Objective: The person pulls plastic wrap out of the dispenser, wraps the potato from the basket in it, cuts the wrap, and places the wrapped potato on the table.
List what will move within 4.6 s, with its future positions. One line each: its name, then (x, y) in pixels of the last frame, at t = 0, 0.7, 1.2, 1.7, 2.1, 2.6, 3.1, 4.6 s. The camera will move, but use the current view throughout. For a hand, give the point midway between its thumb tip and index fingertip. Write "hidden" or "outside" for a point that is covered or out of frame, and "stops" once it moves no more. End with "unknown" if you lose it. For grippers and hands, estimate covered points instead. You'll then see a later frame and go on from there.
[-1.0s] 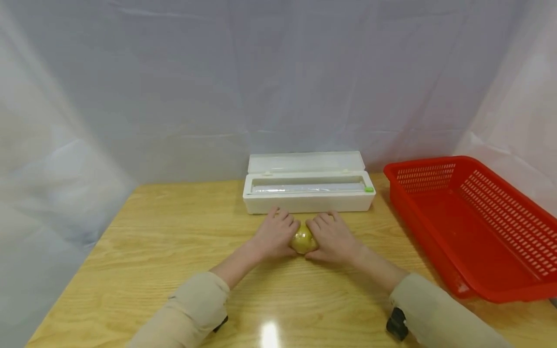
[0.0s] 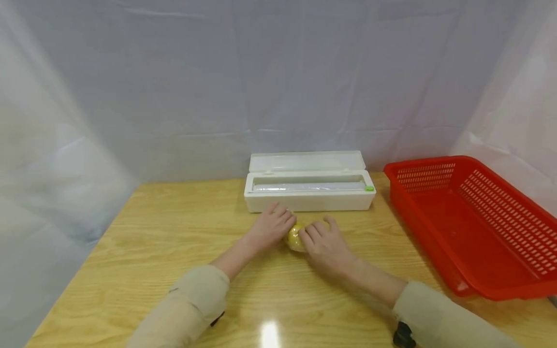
left hand: (282, 222) (280, 245) (280, 247) (280, 249) (283, 249) (282, 245) (281, 240) (288, 257)
right hand: (297, 235) (284, 257) (282, 253) (283, 244) (282, 242) (286, 247) (284, 251) (287, 219)

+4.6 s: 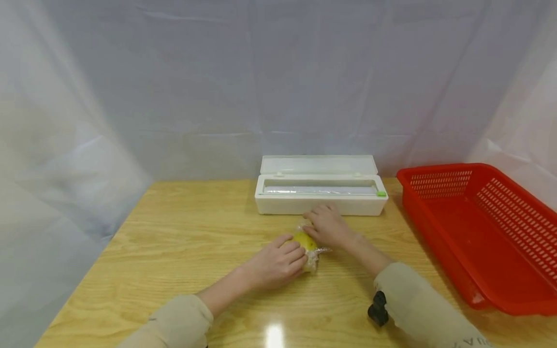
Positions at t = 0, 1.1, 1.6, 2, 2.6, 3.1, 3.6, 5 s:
left hand: (297, 260) (298, 258) (290, 212) (295, 216) (295, 228) (297, 238) (295, 241) (299, 254)
right hand: (296, 221) (299, 237) (302, 217) (299, 221) (298, 229) (301, 230) (300, 236) (301, 228)

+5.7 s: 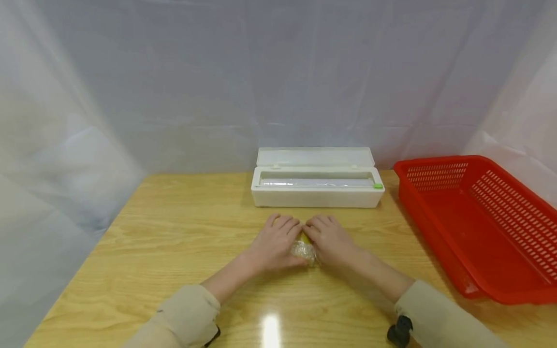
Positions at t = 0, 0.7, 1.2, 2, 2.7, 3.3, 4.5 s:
left hand: (297, 243) (292, 230) unknown
right hand: (298, 231) (299, 224) (295, 235) (296, 233) (294, 243) stops

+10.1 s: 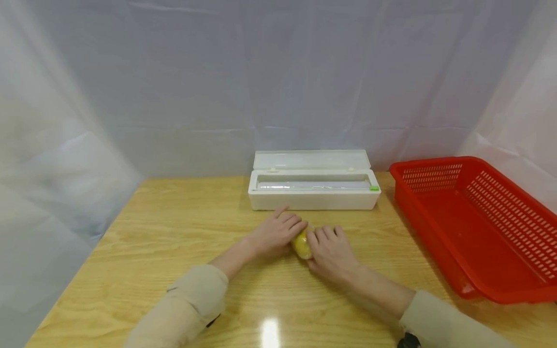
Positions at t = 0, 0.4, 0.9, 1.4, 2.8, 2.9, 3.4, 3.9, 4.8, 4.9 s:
yellow potato in plastic wrap: (303, 244) (304, 244) (305, 249) (313, 247) stops
left hand: (293, 231) (290, 232) (289, 239) (297, 232) (306, 242) (307, 242) (301, 242) (301, 243) (299, 242) (296, 241)
right hand: (301, 240) (301, 244) (302, 252) (309, 245) (313, 251) (313, 252) (309, 244) (314, 243) (318, 243) (322, 242)

